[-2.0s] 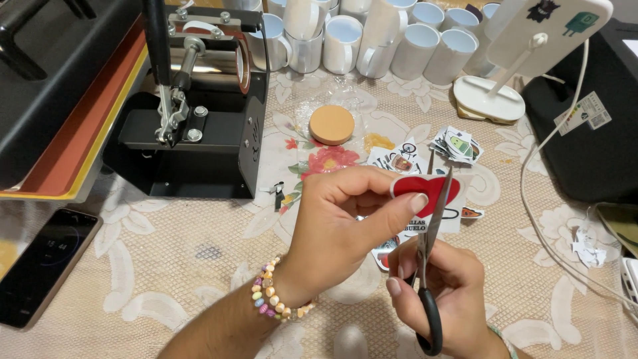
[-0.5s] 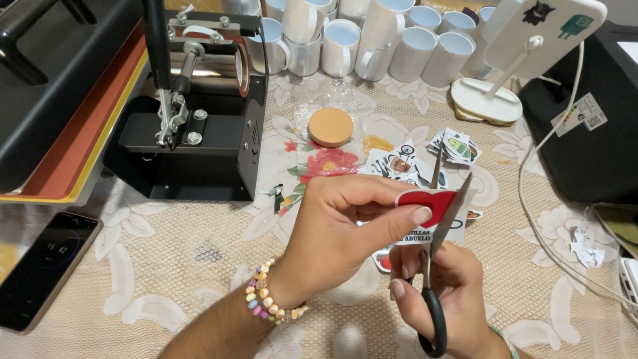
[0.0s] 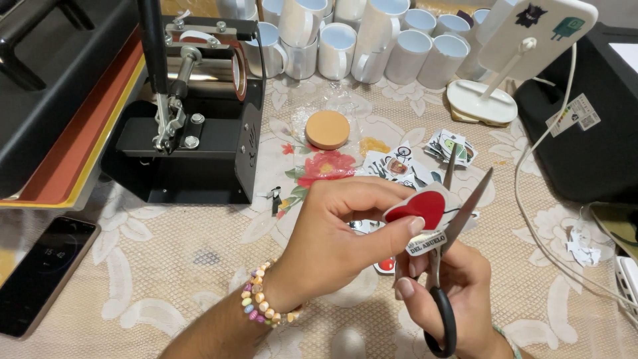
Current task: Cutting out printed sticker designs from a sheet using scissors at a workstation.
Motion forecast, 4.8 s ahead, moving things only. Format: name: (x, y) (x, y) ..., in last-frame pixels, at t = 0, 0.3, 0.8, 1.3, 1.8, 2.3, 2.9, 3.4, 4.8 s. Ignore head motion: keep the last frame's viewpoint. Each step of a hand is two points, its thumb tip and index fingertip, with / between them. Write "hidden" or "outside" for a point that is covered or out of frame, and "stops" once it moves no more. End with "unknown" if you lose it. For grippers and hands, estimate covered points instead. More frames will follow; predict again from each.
black-handled scissors: (436, 256) (438, 256) (439, 254) (438, 250) (437, 249) (434, 249) (437, 250) (440, 250) (542, 254)
red heart sticker with text: (421, 216) (420, 218) (421, 222) (421, 221) (419, 219) (411, 222) (414, 229) (416, 231) (397, 234)
left hand: (418, 225)/(424, 216) (423, 228)/(422, 229) (428, 233)/(415, 255) (421, 230)/(399, 249) (421, 228)/(398, 246) (428, 215)/(410, 241) (430, 226)/(433, 230) (431, 228)/(435, 226) (415, 236)/(423, 222)
right hand: (400, 278)/(420, 279) (402, 276)/(422, 277) (404, 272)/(418, 278) (402, 267)/(417, 271) (402, 266)/(420, 270) (397, 269)/(418, 273) (401, 266)/(405, 248) (404, 264)/(409, 251) (492, 263)/(510, 262)

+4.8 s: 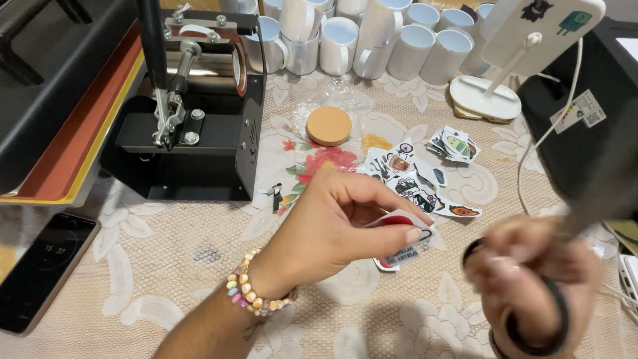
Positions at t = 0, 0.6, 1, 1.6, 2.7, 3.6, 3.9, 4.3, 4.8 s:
black-handled scissors: (548, 254) (470, 222) (501, 225) (442, 256) (442, 250) (440, 251) (438, 252) (435, 255) (435, 259)
red heart sticker with text: (400, 233) (404, 226) (416, 232) (408, 228) (413, 229) (405, 224) (402, 216) (398, 208) (396, 209)
left hand: (418, 236)/(426, 222) (418, 235)/(431, 183) (437, 235)/(440, 229) (426, 226)/(416, 240) (433, 230)/(427, 242) (426, 227)/(415, 234) (422, 223)/(418, 224) (417, 219)/(399, 228) (416, 222)/(410, 220)
right hand: (496, 264)/(514, 263) (420, 242)/(442, 233) (447, 233)/(469, 227) (397, 273)/(408, 253) (404, 264)/(408, 242) (403, 268)/(415, 266) (402, 270)/(407, 245) (397, 272)/(421, 278) (401, 279)/(421, 281)

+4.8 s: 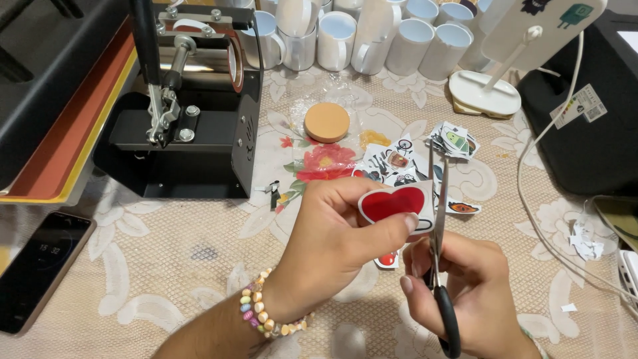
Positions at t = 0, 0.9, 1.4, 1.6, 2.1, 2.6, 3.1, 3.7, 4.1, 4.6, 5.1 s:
black-handled scissors: (436, 256) (489, 226) (496, 241) (429, 256) (434, 255) (434, 253) (435, 252) (437, 254) (438, 255) (436, 252) (425, 255)
red heart sticker with text: (396, 206) (422, 232) (436, 200) (432, 199) (437, 203) (436, 202) (421, 189) (437, 203) (438, 203) (434, 201) (423, 201)
left hand: (416, 220)/(410, 217) (416, 250)/(436, 240) (425, 221)/(422, 210) (424, 221)/(398, 239) (429, 224)/(413, 238) (428, 223)/(417, 234) (412, 210)/(398, 218) (430, 224)/(424, 231) (433, 225)/(425, 235) (428, 223)/(425, 226) (411, 218)/(401, 225)
right hand: (402, 277)/(421, 279) (426, 249)/(453, 241) (455, 261)/(455, 244) (386, 274)/(402, 277) (392, 270)/(413, 275) (393, 271)/(407, 270) (393, 280)/(397, 256) (392, 271)/(406, 271) (392, 272)/(408, 272) (393, 270)/(413, 276) (387, 271)/(402, 277)

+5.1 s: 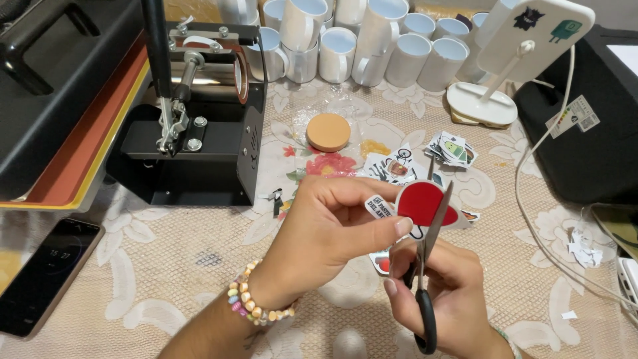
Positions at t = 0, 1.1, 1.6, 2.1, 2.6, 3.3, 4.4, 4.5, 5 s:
red heart sticker with text: (419, 207) (410, 218) (413, 222) (414, 221) (416, 222) (415, 223) (407, 227) stops
left hand: (407, 223)/(397, 230) (397, 232)/(378, 237) (402, 236)/(345, 242) (403, 226)/(400, 229) (405, 228)/(405, 226) (405, 235)/(414, 226) (402, 241)/(403, 239) stops
right hand: (385, 276)/(400, 281) (386, 287)/(389, 282) (387, 285)/(393, 288) (388, 285)/(391, 282) (390, 285)/(395, 285) (399, 284)/(403, 282) (394, 302)/(402, 298) stops

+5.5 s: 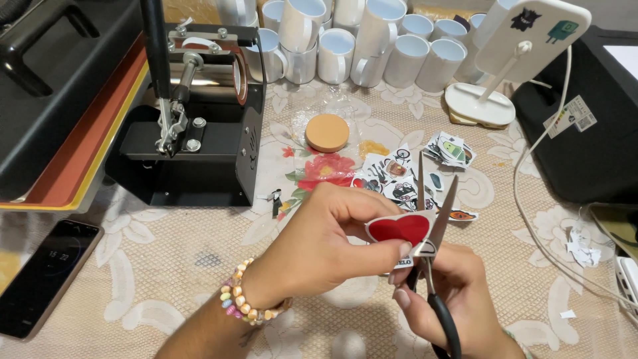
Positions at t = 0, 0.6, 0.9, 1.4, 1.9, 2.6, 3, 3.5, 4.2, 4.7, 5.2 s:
red heart sticker with text: (400, 233) (400, 236) (401, 234) (401, 232) (401, 228) (405, 239) (405, 239) (396, 240) (379, 244) (405, 235) (396, 233)
left hand: (408, 250)/(407, 259) (413, 251)/(410, 254) (413, 251)/(393, 260) (412, 251)/(410, 250) (407, 245)/(415, 237) (419, 230)/(427, 216) (419, 231)/(426, 220) (412, 235)/(419, 216) (397, 243)/(397, 240) (425, 250)/(426, 237) (418, 229)/(407, 256)
right hand: (396, 287)/(398, 286) (395, 281)/(392, 269) (393, 279)/(397, 279) (393, 278)/(394, 275) (394, 275)/(403, 279) (398, 270)/(402, 266) (400, 270)/(404, 265) (398, 275)/(398, 270) (400, 287)/(402, 286) (397, 277)/(405, 273) (391, 280)/(397, 273)

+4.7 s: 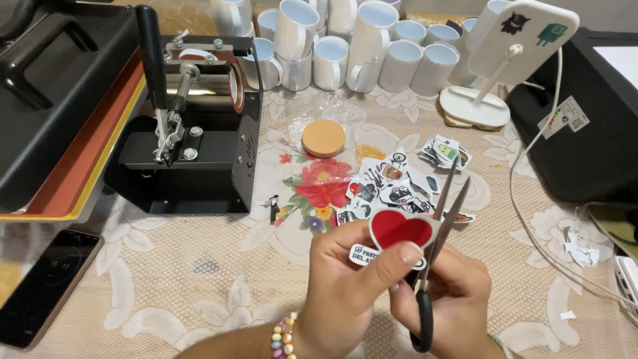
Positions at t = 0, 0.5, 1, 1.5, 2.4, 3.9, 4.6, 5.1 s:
red heart sticker with text: (398, 234) (390, 233) (391, 231) (385, 227) (385, 234) (388, 229) (390, 237) (390, 242)
left hand: (417, 248)/(419, 236) (410, 229)/(401, 255) (410, 228)/(406, 248) (407, 230)/(406, 234) (406, 247)/(402, 242) (406, 243)/(401, 233) (404, 253)/(398, 245) (408, 258)/(396, 256)
right hand: (394, 277)/(401, 273) (387, 280)/(393, 273) (387, 277)/(394, 268) (384, 281)/(389, 280) (391, 287)/(394, 286) (393, 285)/(394, 286) (393, 294)/(404, 299) (396, 294)/(403, 298)

